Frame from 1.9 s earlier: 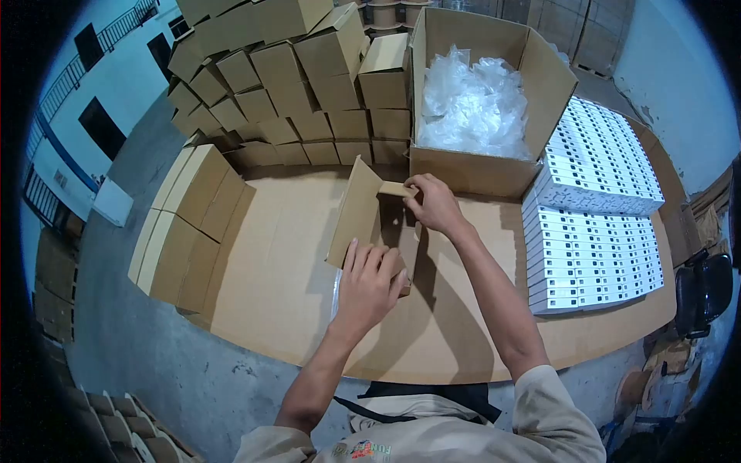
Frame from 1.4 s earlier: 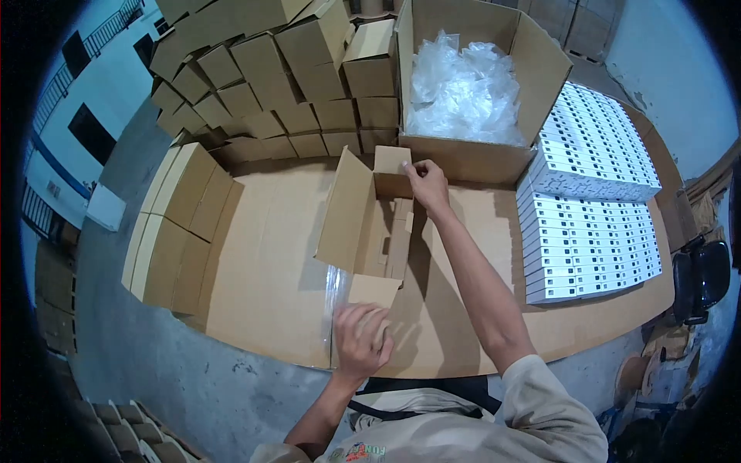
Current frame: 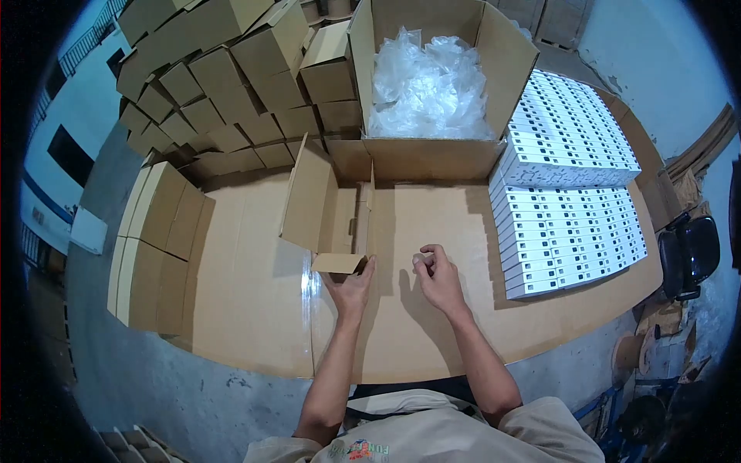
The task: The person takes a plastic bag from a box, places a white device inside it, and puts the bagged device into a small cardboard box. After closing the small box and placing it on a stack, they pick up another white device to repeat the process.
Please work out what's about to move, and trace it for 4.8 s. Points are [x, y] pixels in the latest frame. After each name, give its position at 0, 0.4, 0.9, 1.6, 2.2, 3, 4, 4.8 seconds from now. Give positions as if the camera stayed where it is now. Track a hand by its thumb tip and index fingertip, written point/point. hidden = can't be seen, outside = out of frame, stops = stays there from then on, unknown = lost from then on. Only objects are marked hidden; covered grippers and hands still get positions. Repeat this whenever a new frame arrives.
white square device: [533, 288] [533, 288] [533, 288] [533, 288] [527, 305] [458, 246] [434, 202] [435, 204]
left hand: [373, 261]/[327, 249] [396, 313]/[380, 287] [421, 234]/[421, 215] [425, 224]/[423, 207] [425, 224]/[424, 207] [419, 211]/[420, 207] [415, 212]/[411, 196] [409, 217]/[405, 191]
right hand: [416, 260]/[423, 253] [414, 263]/[421, 251] [445, 268]/[454, 239] [524, 317]/[541, 288] [537, 322]/[546, 304] [466, 256]/[472, 241] [450, 214]/[458, 204] [459, 219]/[465, 200]

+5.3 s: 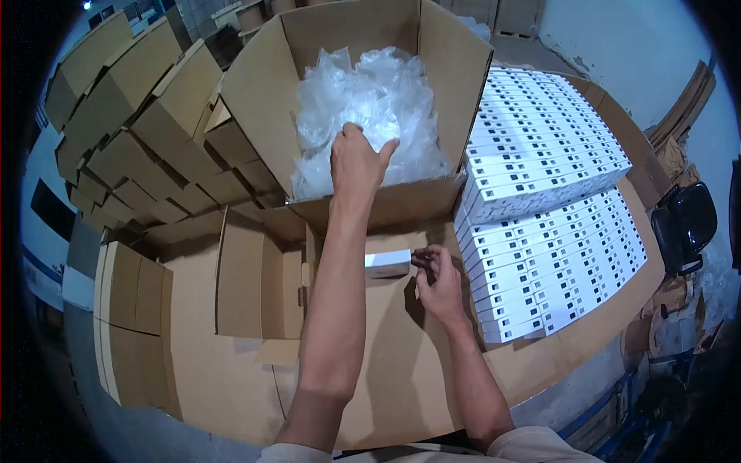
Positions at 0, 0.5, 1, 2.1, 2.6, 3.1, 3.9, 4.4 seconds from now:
clear plastic bag: hidden [353, 111] [332, 108] [393, 323] [393, 318] [406, 309] [410, 307] [386, 314]
left hand: [385, 148]/[360, 136] [349, 103]/[352, 97] [325, 116]/[333, 91] [379, 306]/[385, 303] [367, 300]/[364, 298] [365, 301]/[363, 300] [375, 316]/[367, 301] [378, 318]/[374, 312]
right hand: [423, 271]/[426, 251] [421, 271]/[424, 253] [422, 273]/[425, 253] [405, 306]/[409, 310] [420, 293]/[419, 297] [441, 288]/[438, 289] [450, 284]/[446, 290] [437, 299]/[429, 279]

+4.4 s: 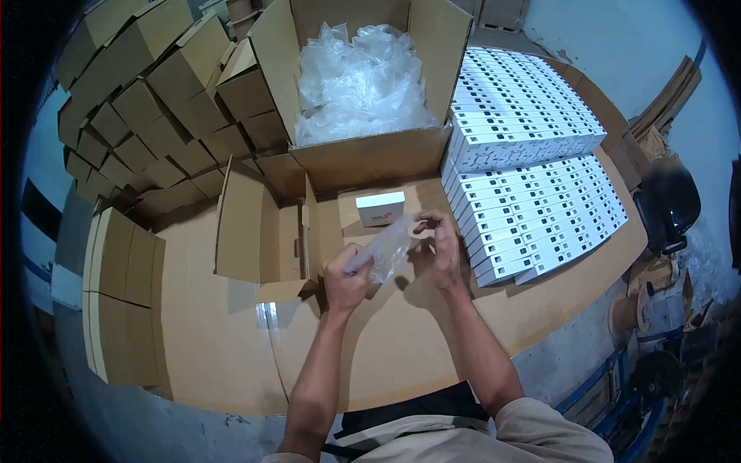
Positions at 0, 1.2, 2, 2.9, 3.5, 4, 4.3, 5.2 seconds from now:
left hand: [375, 259]/[371, 254] [376, 241]/[358, 240] [388, 255]/[365, 240] [395, 266]/[377, 242] [394, 269]/[381, 245] [388, 259]/[372, 243] stops
right hand: [432, 230]/[423, 216] [411, 233]/[411, 233] [402, 246]/[404, 239] [391, 257]/[391, 243] [391, 247]/[388, 235] [410, 208]/[407, 189] [401, 213]/[401, 194] [418, 205]/[424, 198]

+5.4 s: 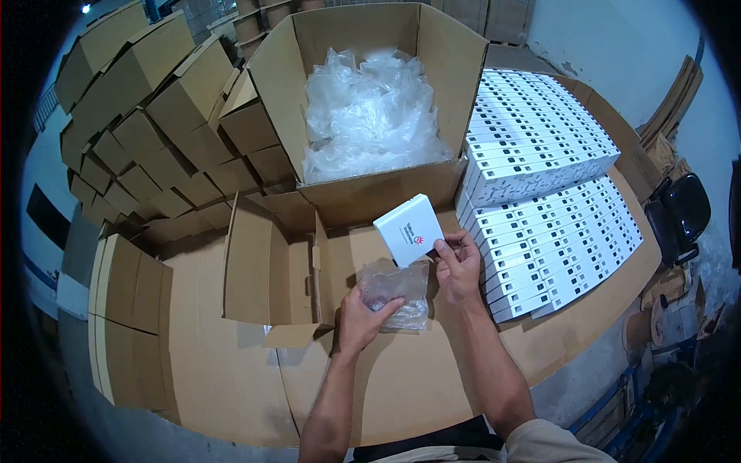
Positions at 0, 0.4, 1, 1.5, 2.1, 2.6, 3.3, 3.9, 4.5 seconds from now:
white square device: [409, 230] [400, 242] [408, 256] [400, 264] [392, 263] [393, 265] [391, 287] [395, 283] [394, 279]
clear plastic bag: [395, 296] [396, 298] [396, 299] [394, 299] [388, 295] [392, 295] [388, 288] [393, 281] [390, 276]
left hand: [401, 301]/[384, 283] [402, 301]/[386, 283] [400, 300]/[384, 280] [398, 299]/[383, 281] [363, 271]/[373, 270] [354, 271]/[374, 270] [355, 270]/[372, 259] [352, 273]/[373, 260] [384, 282]/[376, 266]
right hand: [438, 242]/[443, 237] [431, 247]/[438, 242] [436, 246]/[441, 239] [424, 248]/[430, 242] [409, 269]/[414, 238] [408, 284]/[410, 240] [413, 269]/[407, 262] [415, 265]/[409, 248] [406, 282]/[402, 254]

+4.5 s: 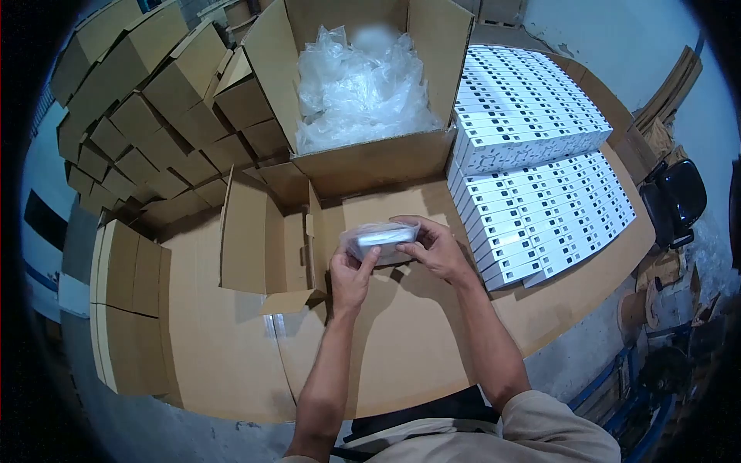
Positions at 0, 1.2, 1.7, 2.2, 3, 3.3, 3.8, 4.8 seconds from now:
white square device: [386, 244] [388, 248] [388, 248] [393, 246] [392, 249] [394, 248] [306, 181] [276, 180]
clear plastic bag: [382, 242] [382, 247] [384, 247] [388, 245] [390, 249] [389, 249] [301, 181] [273, 180]
left hand: [376, 248]/[368, 233] [366, 239]/[355, 238] [366, 239]/[353, 235] [385, 256]/[379, 241] [379, 251]/[368, 235] [379, 265]/[352, 236] [385, 349]/[368, 316] [384, 359]/[369, 327]
right hand: [397, 247]/[394, 220] [406, 251]/[398, 229] [400, 253]/[393, 232] [402, 249]/[402, 232] [405, 255]/[401, 233] [410, 251]/[408, 234] [338, 188]/[335, 171] [296, 179]/[286, 167]

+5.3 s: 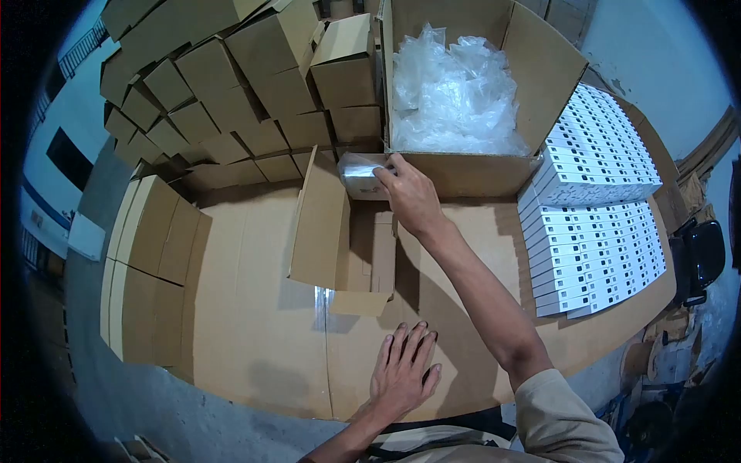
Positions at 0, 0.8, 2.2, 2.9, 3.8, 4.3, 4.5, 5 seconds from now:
white square device: [588, 309] [588, 309] [592, 320] [568, 332] [466, 233] [457, 218] [458, 221] [459, 229]
left hand: [437, 369]/[431, 336] [451, 330]/[442, 296] [460, 245]/[452, 220] [459, 248]/[453, 223] [438, 221]/[441, 219] [446, 231]/[438, 205] [445, 234]/[437, 209] [441, 238]/[439, 218]
right hand: [384, 186]/[379, 172] [436, 211]/[417, 177] [595, 336]/[606, 321] [572, 344]/[584, 327] [479, 241]/[485, 226] [475, 233]/[482, 224] [477, 236]/[488, 222] [477, 241]/[488, 222]

